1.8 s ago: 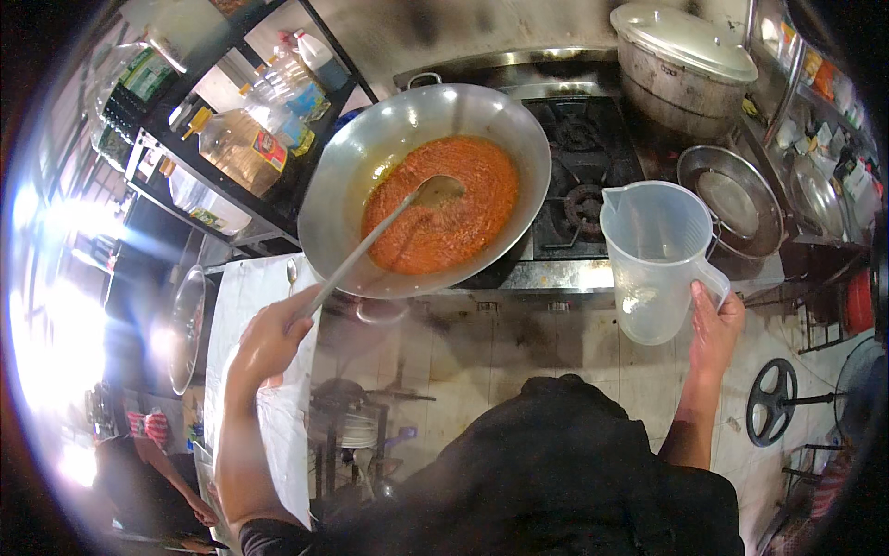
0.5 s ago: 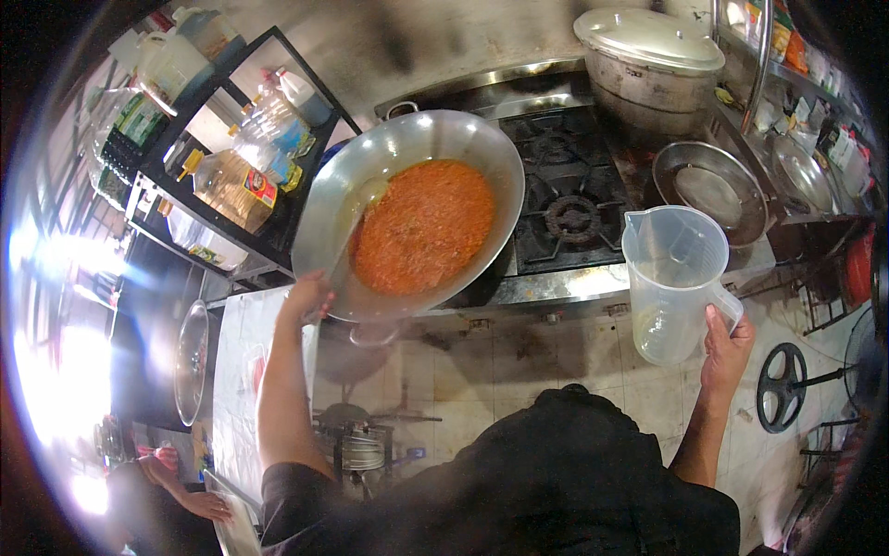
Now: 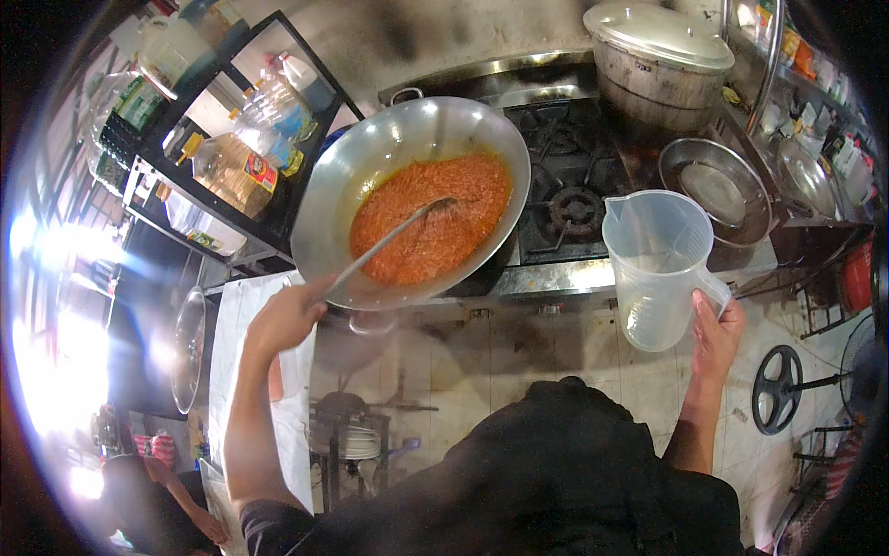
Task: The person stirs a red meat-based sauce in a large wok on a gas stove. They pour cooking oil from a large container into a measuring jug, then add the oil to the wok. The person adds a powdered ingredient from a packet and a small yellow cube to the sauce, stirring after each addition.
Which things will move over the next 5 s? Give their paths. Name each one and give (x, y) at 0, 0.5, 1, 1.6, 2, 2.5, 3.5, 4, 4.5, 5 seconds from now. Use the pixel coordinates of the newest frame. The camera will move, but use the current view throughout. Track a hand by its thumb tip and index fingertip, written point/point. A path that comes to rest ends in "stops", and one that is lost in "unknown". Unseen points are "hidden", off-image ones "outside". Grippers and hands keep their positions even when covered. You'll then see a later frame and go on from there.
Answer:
long-handled metal spatula: (378, 246) (360, 276) (397, 201) (364, 240) (360, 254) (370, 281) (373, 269) (375, 274) (406, 212) (356, 317)
clear plastic measuring jug: (657, 270) (631, 268) (662, 277) (645, 269) (660, 272) (651, 270) (468, 141) (467, 117) (512, 119) (473, 132)
left hand: (321, 308)/(329, 278) (309, 353)/(320, 320) (371, 260)/(374, 231) (334, 311)/(336, 278) (329, 335)/(336, 295) (322, 362)/(332, 325) (341, 337)/(346, 302) (342, 345)/(349, 304) (388, 257)/(394, 231) (313, 391)/(330, 345)
right hand: (695, 296)/(698, 284) (671, 291)/(673, 282) (697, 302)/(700, 292) (686, 293)/(690, 283) (696, 299)/(702, 285) (689, 295)/(691, 286) (443, 197)/(451, 193) (462, 164)/(467, 163) (507, 152)/(507, 152) (482, 166)/(481, 165)

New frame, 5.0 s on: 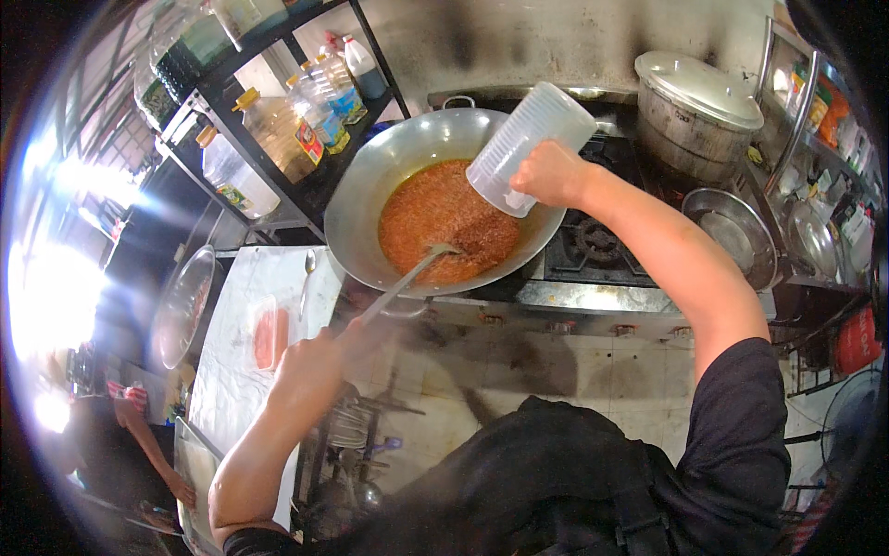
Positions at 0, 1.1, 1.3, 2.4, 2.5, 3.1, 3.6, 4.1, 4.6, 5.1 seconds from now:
long-handled metal spatula: (390, 295) (406, 254) (397, 230) (434, 220) (442, 234) (382, 213) (425, 219) (381, 286) (424, 202) (390, 255)
clear plastic measuring jug: (531, 146) (536, 137) (537, 142) (535, 126) (525, 153) (601, 147) (627, 202) (648, 202) (670, 235) (657, 236)
left hand: (332, 360)/(358, 317) (359, 307)/(371, 274) (368, 284)/(375, 256) (408, 271)/(410, 242) (410, 287)/(416, 256) (361, 237)/(365, 223) (371, 250)/(386, 231) (307, 344)/(333, 311) (387, 248)/(396, 223) (341, 312)/(351, 284)
right hand: (533, 178)/(532, 177) (545, 180)/(545, 181) (544, 182)/(543, 184) (541, 179)/(542, 180) (540, 188)/(538, 189) (614, 179)/(624, 181) (648, 233)/(653, 235) (669, 240)/(674, 239) (692, 276)/(698, 273) (679, 274)/(684, 272)

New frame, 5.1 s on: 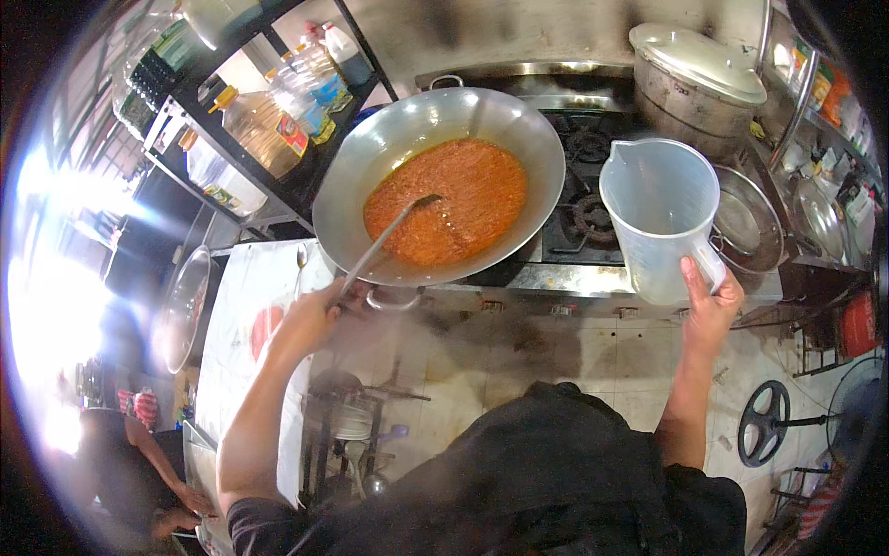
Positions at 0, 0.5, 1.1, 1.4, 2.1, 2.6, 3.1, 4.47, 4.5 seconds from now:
long-handled metal spatula: (376, 247) (334, 296) (387, 198) (389, 244) (397, 273) (473, 301) hidden hidden hidden
clear plastic measuring jug: (660, 218) (610, 214) (695, 306) (701, 322) (740, 349) (763, 428) (770, 470) hidden hidden
left hand: (332, 309)/(341, 279) (277, 355)/(304, 318) (360, 243)/(370, 219) (346, 293)/(362, 262) (358, 332)/(364, 303) (559, 391)/(574, 349) (701, 410)/(701, 398) unknown
right hand: (684, 259)/(690, 256) (643, 255)/(649, 248) (707, 361)/(717, 353) (709, 378)/(718, 369) (748, 399)/(752, 394) (767, 470)/(761, 472) (766, 485)/(752, 485) unknown

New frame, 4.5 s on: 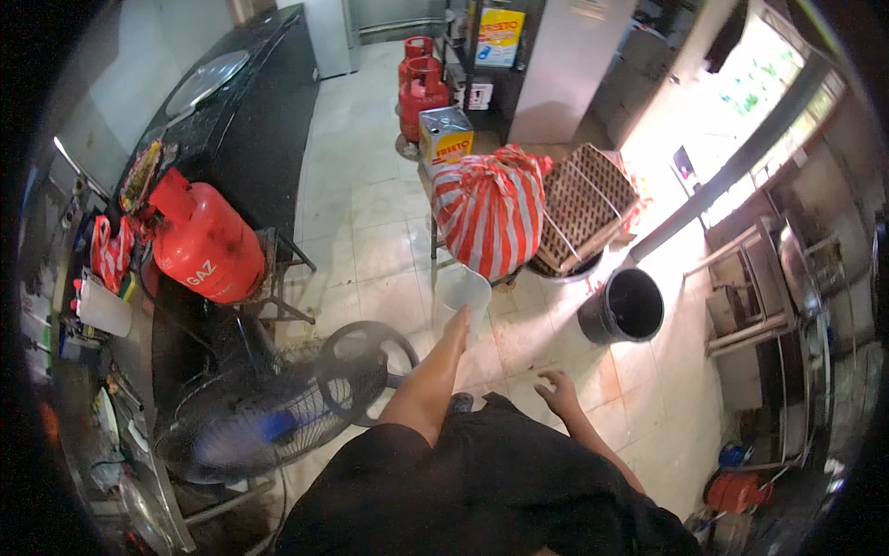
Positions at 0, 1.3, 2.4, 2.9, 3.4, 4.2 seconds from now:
clear plastic measuring jug: (460, 296) (323, 198) (379, 153) (376, 164) (365, 177) (362, 193)
large square oil tin with yellow label: (446, 135) (446, 135) (444, 134) (435, 131) (408, 142) (404, 154)
left hand: (468, 306)/(468, 320) (314, 194)/(314, 211) (382, 150)/(371, 162) (386, 159)/(376, 169) (379, 170)/(370, 181) (372, 187)/(364, 197)
right hand: (533, 391)/(540, 378) (476, 126)/(478, 127) (450, 129)/(454, 131) (436, 130)/(438, 133) (396, 149)/(400, 153) (378, 170)/(379, 173)

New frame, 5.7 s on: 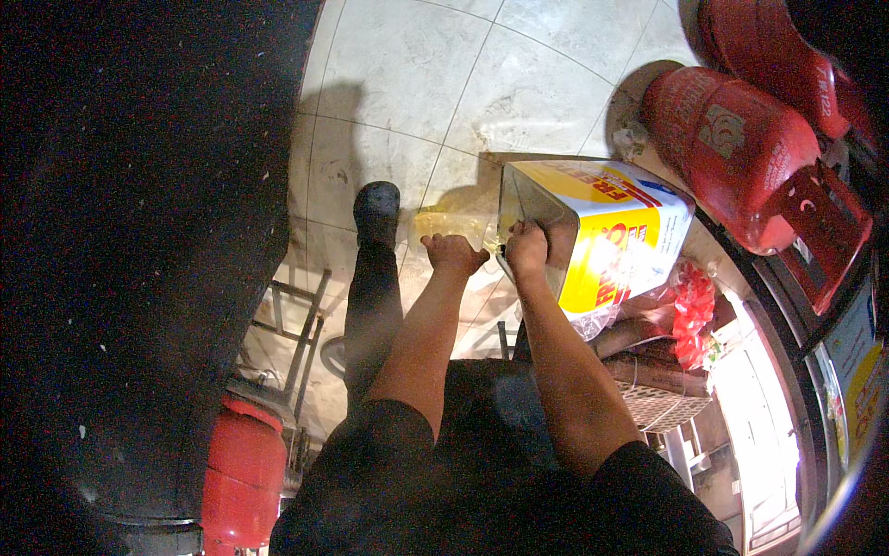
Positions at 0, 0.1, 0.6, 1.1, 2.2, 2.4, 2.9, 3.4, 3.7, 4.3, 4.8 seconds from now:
clear plastic measuring jug: (456, 228) (456, 228) (455, 228) (456, 231) (497, 245) (486, 259) (382, 424) (396, 462) (412, 477) (459, 497) (425, 497)
large square oil tin with yellow label: (593, 234) (593, 234) (593, 234) (595, 233) (672, 266) (682, 256) (681, 262) hidden hidden hidden hidden
left hand: (485, 253)/(455, 248) (486, 253)/(456, 247) (488, 253)/(456, 246) (486, 258)/(457, 252) (484, 291)/(464, 267) (464, 303)/(441, 284) (408, 455)/(419, 440) (409, 472)/(419, 451) (427, 481)/(426, 466) (465, 501)/(465, 491) (432, 502)/(434, 493)
right hand: (513, 226)/(512, 232) (514, 226)/(510, 234) (514, 227)/(512, 233) (515, 225)/(515, 234) (648, 285)/(653, 289) (671, 283)/(677, 279) (650, 253)/(650, 234) (375, 385)/(368, 366) (352, 423)/(347, 409) (354, 425)/(350, 415) (417, 439)/(409, 428)

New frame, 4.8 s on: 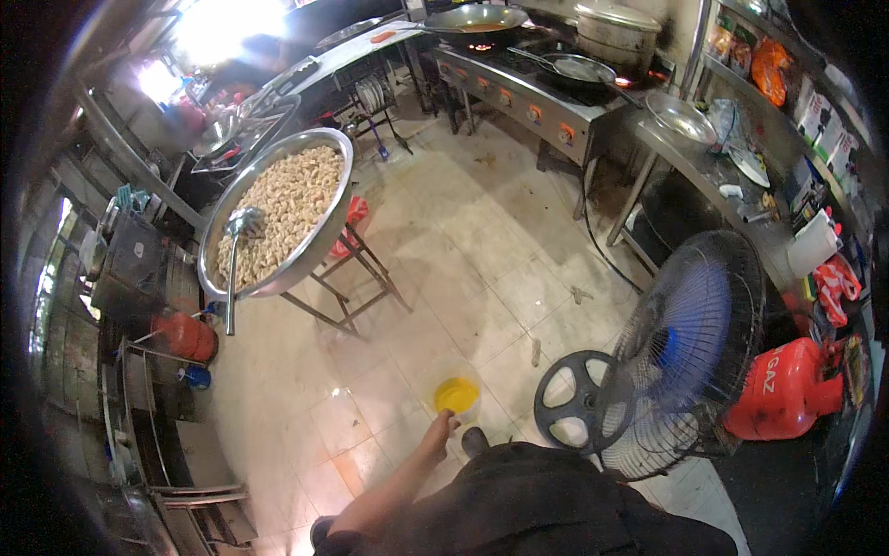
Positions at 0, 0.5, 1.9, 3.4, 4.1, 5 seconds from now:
long-handled metal spatula: hidden hidden (420, 16) (437, 10) (431, 11) (443, 12)
clear plastic measuring jug: (456, 393) (487, 282) (491, 12) (489, 11) (487, 11) (482, 1)
left hand: (451, 410)/(456, 415) (487, 287)/(496, 301) (422, 37)/(421, 31) (420, 25)/(429, 21) (415, 27)/(425, 24) (430, 26)/(436, 23)
right hand: (592, 476)/(597, 466) (539, 398)/(546, 398) outside/(506, 4) (487, 1)/(495, 2) (485, 2)/(491, 3) (470, 9)/(473, 11)

